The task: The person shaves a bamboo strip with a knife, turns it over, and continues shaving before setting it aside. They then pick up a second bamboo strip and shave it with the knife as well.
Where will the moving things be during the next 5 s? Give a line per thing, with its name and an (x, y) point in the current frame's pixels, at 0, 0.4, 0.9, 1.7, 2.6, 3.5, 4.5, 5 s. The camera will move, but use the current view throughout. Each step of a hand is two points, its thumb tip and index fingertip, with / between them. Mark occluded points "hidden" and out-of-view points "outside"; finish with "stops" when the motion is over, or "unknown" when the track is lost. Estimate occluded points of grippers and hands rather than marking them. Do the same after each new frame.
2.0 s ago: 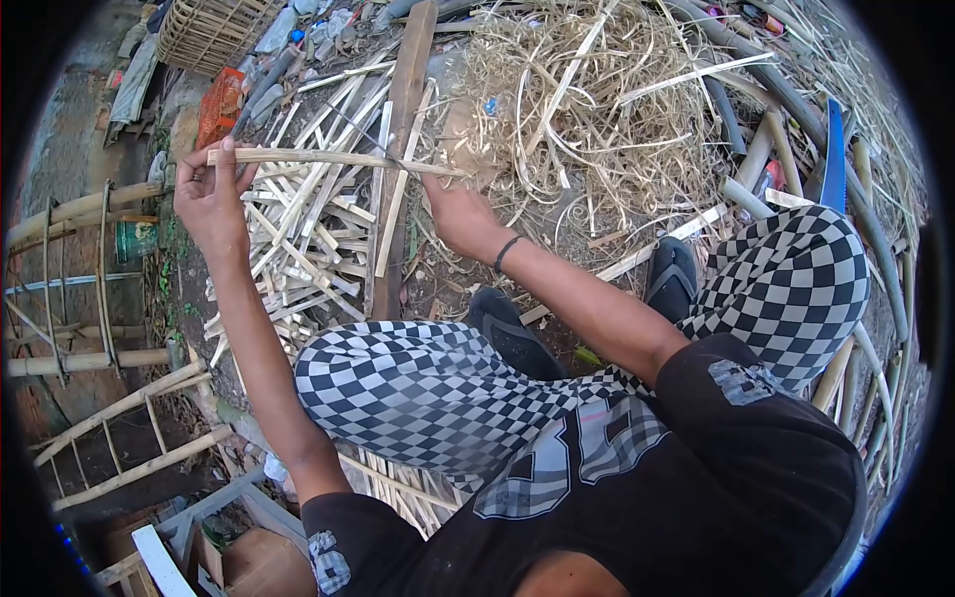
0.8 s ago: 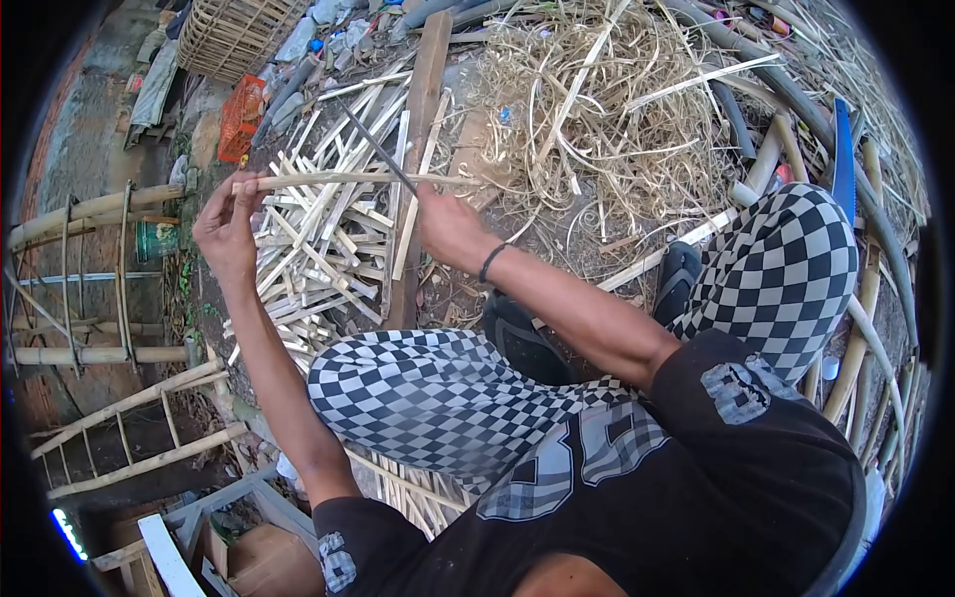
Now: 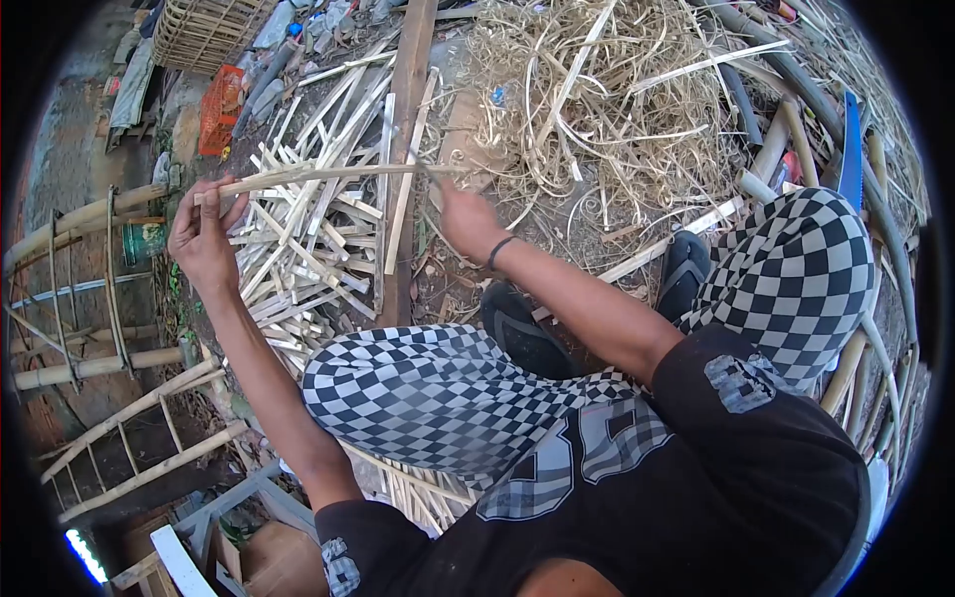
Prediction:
long dark knife: (428, 178) (386, 177) (393, 173) (452, 173) (495, 184) (450, 176) (357, 161) (348, 160)
left hand: (211, 190)/(215, 180) (207, 191)/(210, 182) (221, 213)/(223, 207) (215, 206)/(221, 199) (225, 187)/(227, 184) (240, 156)/(228, 148) (232, 166)/(234, 169) (223, 168)/(224, 172)
right hand: (455, 208)/(450, 188) (408, 212)/(400, 191) (418, 201)/(412, 188) (459, 194)/(451, 176) (507, 206)/(510, 195) (447, 186)/(459, 174) (391, 199)/(375, 171) (393, 198)/(374, 175)

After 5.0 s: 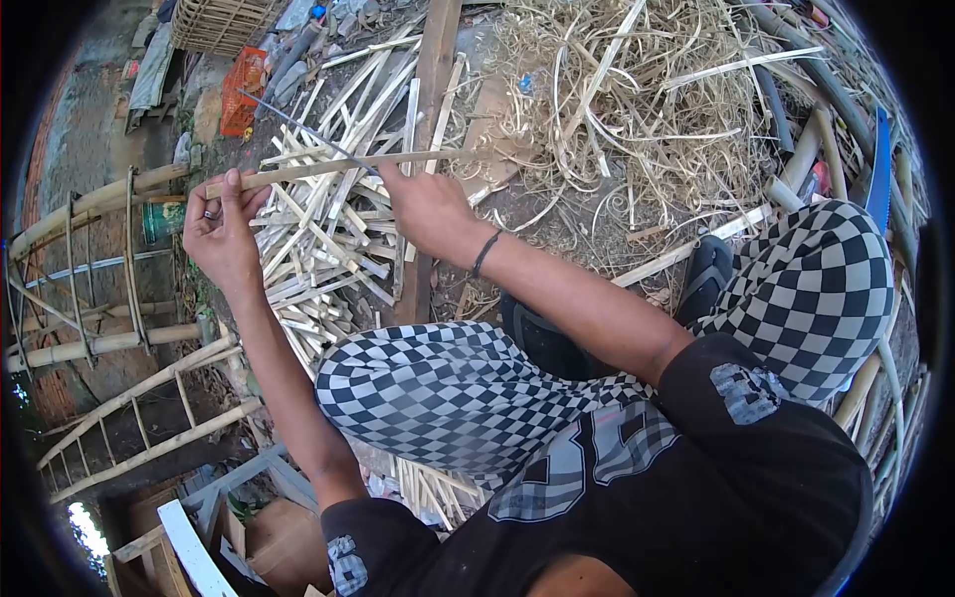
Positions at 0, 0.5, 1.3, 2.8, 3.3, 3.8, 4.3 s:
long dark knife: (363, 163) (428, 164) (449, 168) (554, 257) stops
long flat bamboo strip: (334, 166) (328, 168) (345, 177) (324, 86) (331, 38) (244, 108) (195, 123)
left hand: (230, 168)/(232, 171) (224, 173)/(225, 178) (235, 194)/(236, 197) (156, 252)/(157, 235) (160, 195)/(119, 213) (210, 93)/(177, 52) (147, 97)/(151, 76)
right hand: (412, 196)/(392, 171) (450, 187)/(443, 166) (475, 186)/(471, 175) (335, 54)/(309, 42) outside/(340, 4) (243, 102)/(238, 121) (216, 123)/(216, 153)

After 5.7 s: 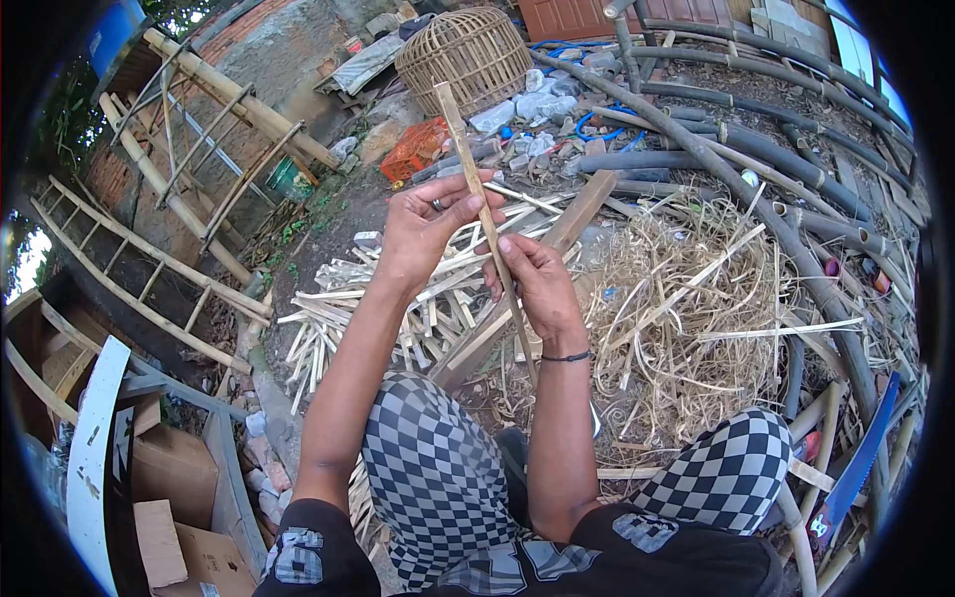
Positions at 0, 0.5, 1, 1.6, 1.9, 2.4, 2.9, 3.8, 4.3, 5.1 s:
long flat bamboo strip: (488, 227) (479, 227) (480, 230) (492, 225) (507, 221) (517, 223) (494, 229) (467, 241) (451, 224) (364, 208)
left hand: (485, 192)/(486, 170) (475, 191)/(472, 167) (462, 189)/(461, 178) (459, 182)/(460, 188) (463, 183)/(463, 194) (469, 220)/(455, 205) (478, 226)/(473, 221) (466, 222)/(466, 215) (449, 200)/(455, 191) (373, 197)/(369, 185)
right hand: (503, 235)/(479, 246) (484, 247)/(475, 239) (486, 248)/(479, 238) (499, 237)/(486, 228) (514, 232)/(504, 222) (526, 231)/(515, 221) (504, 240)/(491, 230) (472, 259)/(470, 246) (460, 266)/(463, 232) (463, 271)/(476, 233)

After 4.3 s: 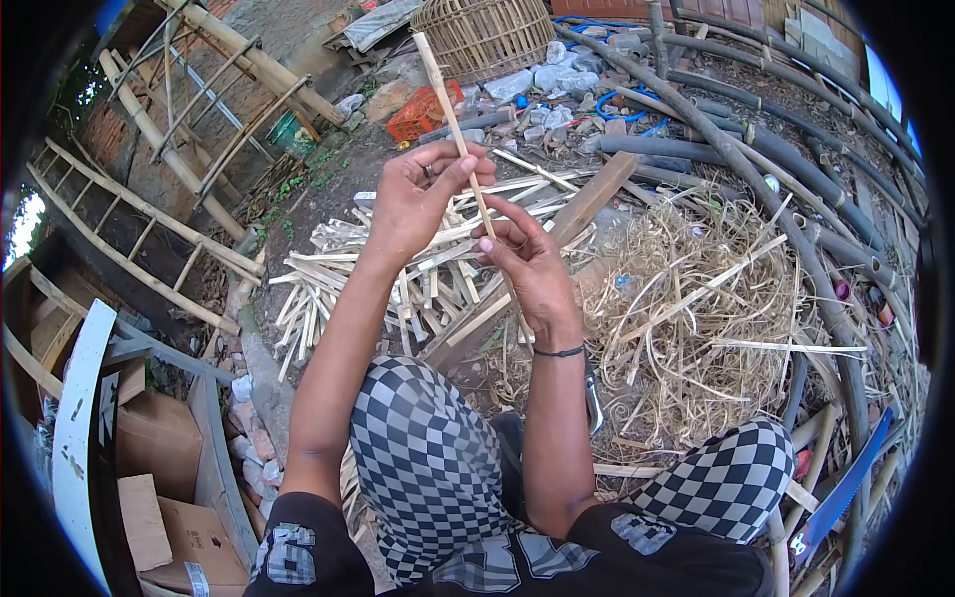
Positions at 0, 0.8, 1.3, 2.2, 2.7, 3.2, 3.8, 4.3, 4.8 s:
long flat bamboo strip: (475, 187) (370, 160) hidden hidden hidden hidden hidden hidden hidden
pale split bamboo strip: hidden (392, 259) (392, 259) (367, 256) (341, 281) (299, 311) (283, 263) hidden hidden
left hand: (476, 156)/(483, 147) (381, 147)/(378, 133) (301, 338)/(289, 332) (396, 304)/(389, 316) (362, 310)/(380, 310) (344, 358)/(365, 358) (302, 272)/(323, 275) (372, 338)/(357, 337) (377, 334)/(372, 334)
right hand: (480, 238)/(486, 198) (481, 243)/(499, 201) (484, 219)/(490, 196) (484, 219)/(484, 206) (470, 225)/(471, 213) (426, 257)/(425, 251) (427, 252)/(425, 249) (443, 256)/(441, 255) (405, 274)/(402, 273)

